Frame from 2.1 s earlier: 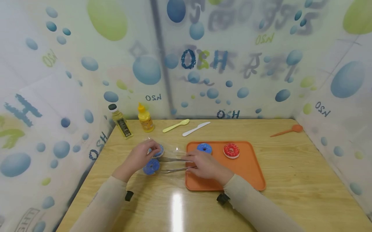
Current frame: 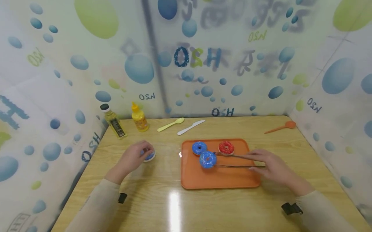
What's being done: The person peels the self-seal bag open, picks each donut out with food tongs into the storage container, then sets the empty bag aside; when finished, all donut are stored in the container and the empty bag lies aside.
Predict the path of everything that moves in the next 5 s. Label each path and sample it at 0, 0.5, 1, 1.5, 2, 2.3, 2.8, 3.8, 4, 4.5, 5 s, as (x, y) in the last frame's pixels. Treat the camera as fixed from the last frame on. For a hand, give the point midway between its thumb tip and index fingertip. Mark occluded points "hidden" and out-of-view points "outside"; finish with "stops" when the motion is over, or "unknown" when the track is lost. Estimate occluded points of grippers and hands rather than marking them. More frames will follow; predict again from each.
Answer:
metal food tongs: (239, 162) (260, 165) (266, 167) (266, 165) (241, 160) (226, 161) (203, 161) (178, 157) (177, 156) stops
blue sprinkled donut: (208, 160) (227, 164) (232, 167) stops
right hand: (243, 163) (263, 167) (268, 170) (267, 167) (243, 163) (224, 163) (203, 163) (177, 158) (176, 157) (173, 156) (172, 156)

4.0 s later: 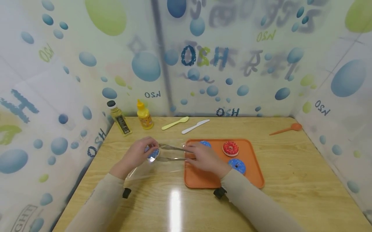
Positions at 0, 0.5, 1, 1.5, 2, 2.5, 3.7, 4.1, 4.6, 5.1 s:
metal food tongs: (181, 155) (178, 155) (179, 155) (179, 155) (183, 157) (198, 161) (233, 170) (235, 171) (254, 161) (283, 158)
blue sprinkled donut with white base: (152, 153) (152, 153) (152, 153) (152, 153) (155, 157) (169, 160) (201, 165) stops
left hand: (155, 149) (155, 149) (156, 149) (156, 149) (155, 149) (152, 152) (144, 157) (144, 157) (145, 158) (148, 162)
right hand: (181, 155) (177, 155) (177, 155) (177, 155) (181, 157) (196, 162) (232, 172) (235, 172) (255, 164) (282, 162)

